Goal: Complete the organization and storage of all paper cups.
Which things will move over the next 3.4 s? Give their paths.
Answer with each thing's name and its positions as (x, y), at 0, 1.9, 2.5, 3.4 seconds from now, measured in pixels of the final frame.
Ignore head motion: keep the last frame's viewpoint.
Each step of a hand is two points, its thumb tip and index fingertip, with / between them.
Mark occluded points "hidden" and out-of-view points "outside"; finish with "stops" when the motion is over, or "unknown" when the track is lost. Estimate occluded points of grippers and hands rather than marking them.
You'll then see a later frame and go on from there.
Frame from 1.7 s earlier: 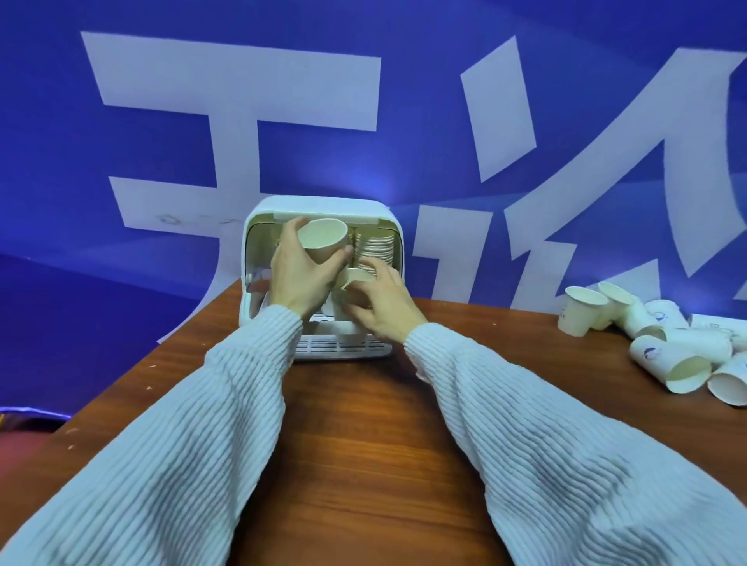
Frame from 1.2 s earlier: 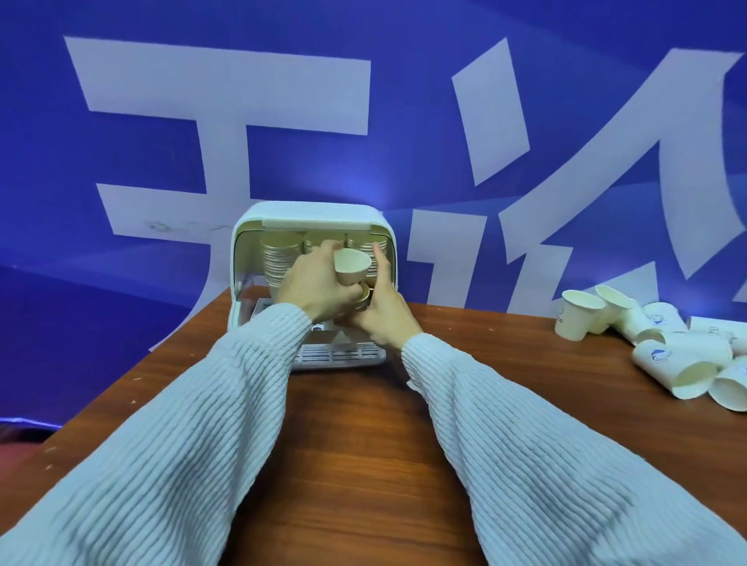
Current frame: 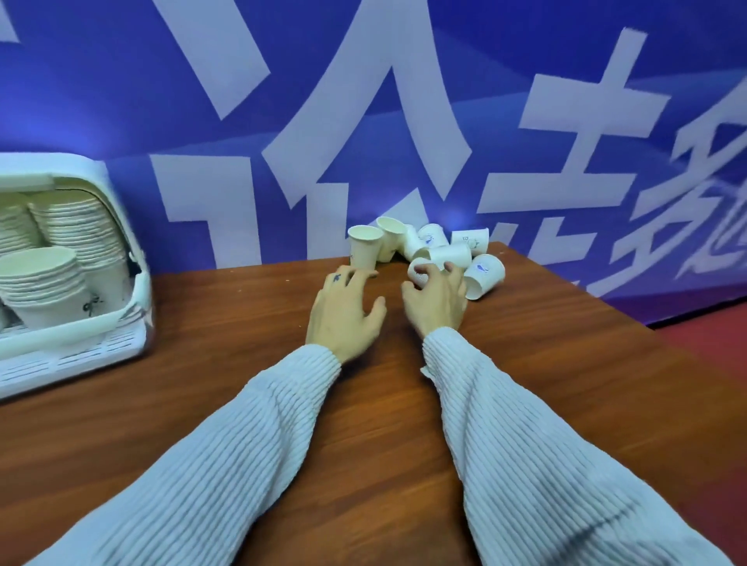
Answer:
white paper cup: (423, 272) (377, 306) (84, 274) outside
white paper cup: (483, 275) (463, 277) (246, 228) (43, 271)
left hand: (380, 298)/(374, 276) (387, 307)/(358, 269) (184, 260)/(127, 226) outside
right hand: (406, 287)/(413, 275) (461, 277)/(483, 260) (242, 247)/(249, 251) (4, 316)/(53, 290)

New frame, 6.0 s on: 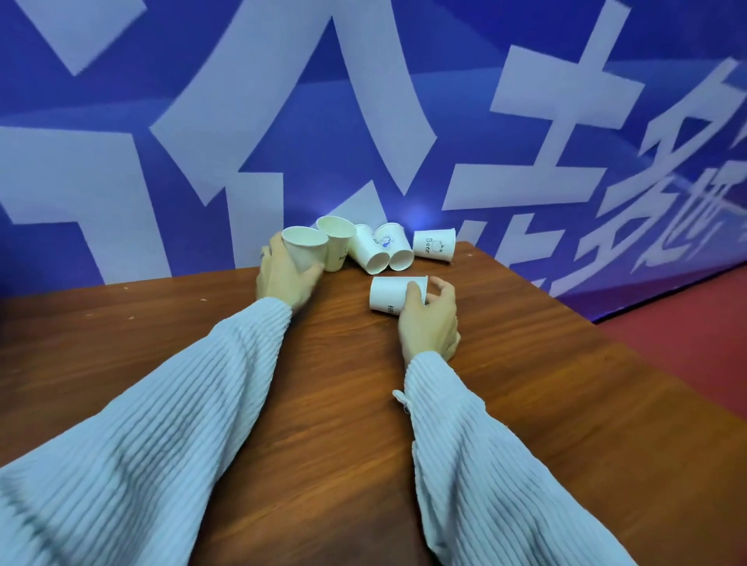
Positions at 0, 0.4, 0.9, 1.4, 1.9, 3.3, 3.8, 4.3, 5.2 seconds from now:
white paper cup: (305, 249) (267, 255) outside hidden outside hidden hidden hidden hidden
white paper cup: (397, 294) (346, 299) outside outside hidden hidden hidden hidden hidden
white paper cup: (335, 242) (335, 242) (335, 242) (335, 242) (335, 242) (335, 242) (250, 280) (246, 301) outside
white paper cup: (368, 250) (368, 250) (368, 250) (368, 250) (368, 250) (368, 250) (368, 250) (349, 242) (31, 248)
left hand: (324, 265)/(285, 237) (291, 281)/(252, 241) outside outside outside (223, 285)/(200, 239) (264, 317)/(207, 253) (261, 320)/(219, 264) outside
right hand: (418, 277)/(418, 274) (383, 278)/(380, 275) outside outside outside (246, 267)/(251, 232) (263, 279)/(267, 286) (342, 265)/(369, 239) (84, 260)/(98, 276)

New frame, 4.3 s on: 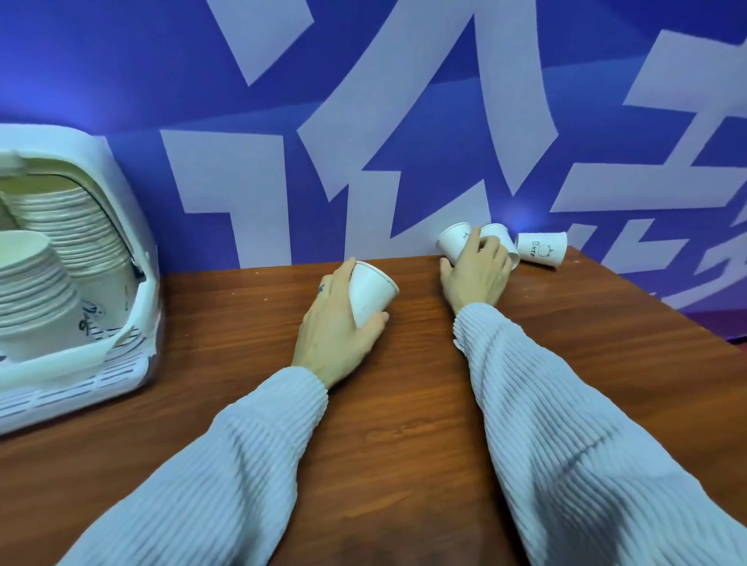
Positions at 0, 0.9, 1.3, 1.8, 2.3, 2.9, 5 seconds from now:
white paper cup: (369, 293) (166, 252) outside outside (7, 264) hidden hidden
white paper cup: (456, 242) (240, 237) outside outside hidden hidden hidden
white paper cup: (500, 242) (500, 242) (500, 242) (500, 242) (500, 242) (500, 242) (443, 301)
white paper cup: (542, 249) (542, 249) (542, 249) (542, 249) (542, 249) (542, 249) (519, 250)
left hand: (385, 312)/(349, 256) (204, 266)/(91, 204) outside outside outside (199, 232)/(213, 229) (470, 286)/(415, 249)
right hand: (446, 264)/(476, 239) (278, 247)/(283, 262) outside outside outside/(49, 191) (201, 271)/(183, 246) (527, 252)/(521, 244)

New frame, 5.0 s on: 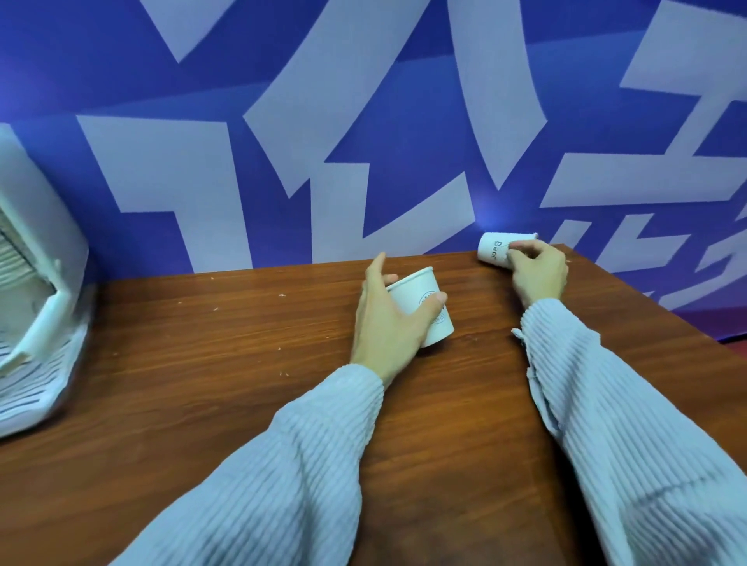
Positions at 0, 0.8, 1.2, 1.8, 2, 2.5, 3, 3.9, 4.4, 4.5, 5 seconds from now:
white paper cup: (421, 306) (122, 260) outside outside outside outside hidden hidden hidden hidden hidden
white paper cup: (505, 249) (125, 202) outside outside hidden hidden hidden hidden hidden hidden hidden
left hand: (442, 293)/(383, 251) (114, 229)/(43, 184) outside outside outside outside outside outside outside outside outside
right hand: (512, 252)/(505, 243) (215, 212)/(230, 190) outside outside outside outside outside outside outside outside outside

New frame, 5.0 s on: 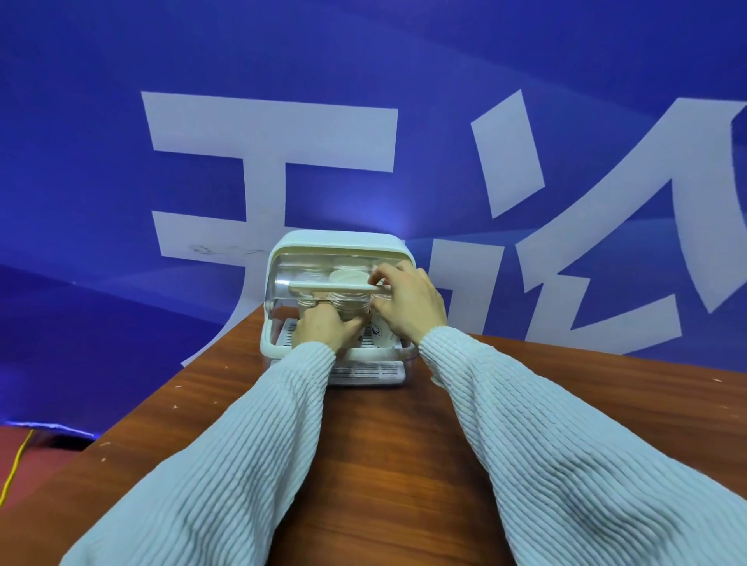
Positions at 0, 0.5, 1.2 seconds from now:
clear cup cabinet lid with white handle: (336, 277) (330, 293) (341, 321)
left hand: (371, 312)/(340, 322) (324, 326)/(319, 339) (332, 328)/(326, 340)
right hand: (375, 297)/(372, 281) (374, 302)/(373, 288) (372, 355)/(376, 343)

